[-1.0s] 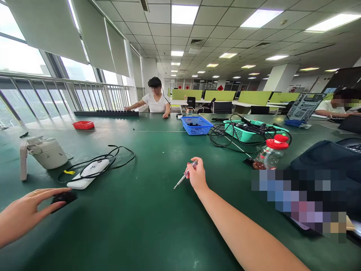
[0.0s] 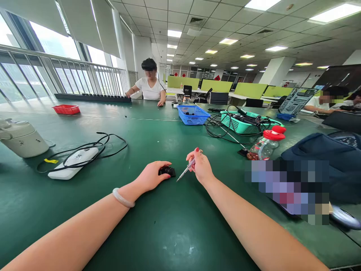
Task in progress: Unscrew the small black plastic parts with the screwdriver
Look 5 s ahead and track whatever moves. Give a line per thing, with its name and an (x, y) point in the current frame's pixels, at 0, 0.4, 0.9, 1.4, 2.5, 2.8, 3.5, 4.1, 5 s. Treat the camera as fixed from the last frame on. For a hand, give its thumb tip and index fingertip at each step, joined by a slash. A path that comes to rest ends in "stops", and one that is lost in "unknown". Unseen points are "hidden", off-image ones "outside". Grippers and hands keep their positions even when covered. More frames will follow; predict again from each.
silver screwdriver: (188, 168) (183, 176) (184, 173) (186, 167) (188, 164) (188, 165) (187, 162) (187, 160) (185, 157)
right hand: (196, 147)/(188, 161) (177, 172)/(179, 180) (179, 170)/(179, 177) (184, 161)/(188, 171) (189, 154)/(191, 165) (188, 154)/(190, 164) (187, 151)/(190, 162) (188, 154)/(187, 158) (191, 150)/(192, 143)

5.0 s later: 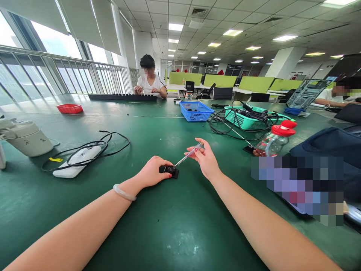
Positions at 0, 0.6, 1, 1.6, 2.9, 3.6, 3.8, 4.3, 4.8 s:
silver screwdriver: (188, 155) (188, 155) (185, 157) (187, 160) (188, 158) (186, 159) (185, 159) (187, 157) (185, 161)
right hand: (194, 148)/(196, 141) (192, 148)/(194, 142) (189, 151)/(190, 145) (190, 155)/(192, 149) (190, 155)/(193, 147) (187, 157)/(187, 150) (187, 157)/(186, 151) (189, 154)/(190, 147) (188, 159)/(188, 149)

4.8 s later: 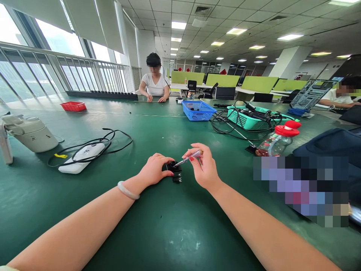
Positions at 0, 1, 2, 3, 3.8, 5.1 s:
left hand: (173, 174)/(175, 162) (174, 173)/(176, 162) (173, 172)/(175, 160) (174, 172)/(175, 163) (174, 172)/(176, 163) (172, 167)/(176, 160)
right hand: (192, 157)/(191, 147) (193, 156)/(192, 147) (190, 159)/(188, 153) (200, 150)/(202, 146) (191, 159)/(185, 157) (191, 153)/(192, 149)

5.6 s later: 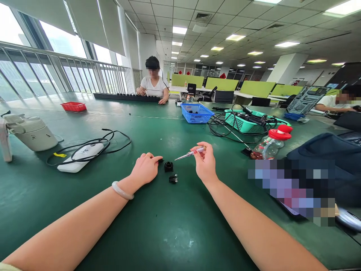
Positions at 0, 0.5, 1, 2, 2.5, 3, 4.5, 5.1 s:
silver screwdriver: (190, 154) (193, 161) (194, 168) stops
black plastic socket body: (169, 166) (170, 169) (171, 172) (68, 182) stops
small black insert with metal pins: (173, 179) (173, 177) (140, 171) (52, 154) (65, 172) (63, 174) stops
black rectangular plastic frame: (160, 161) hidden hidden (43, 196) stops
left hand: (157, 161)/(162, 157) (179, 181)/(177, 161) (178, 175)/(174, 170) (56, 159)/(63, 154) (63, 171)/(69, 166) (62, 173)/(69, 168) (63, 175)/(72, 169) (66, 170)/(65, 168)

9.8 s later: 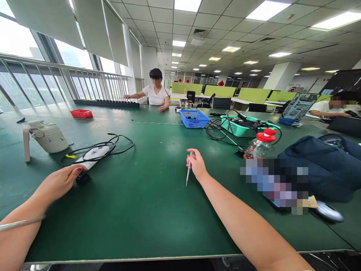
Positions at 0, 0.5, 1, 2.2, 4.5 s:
black rectangular plastic frame: hidden hidden hidden (66, 186) (72, 180)

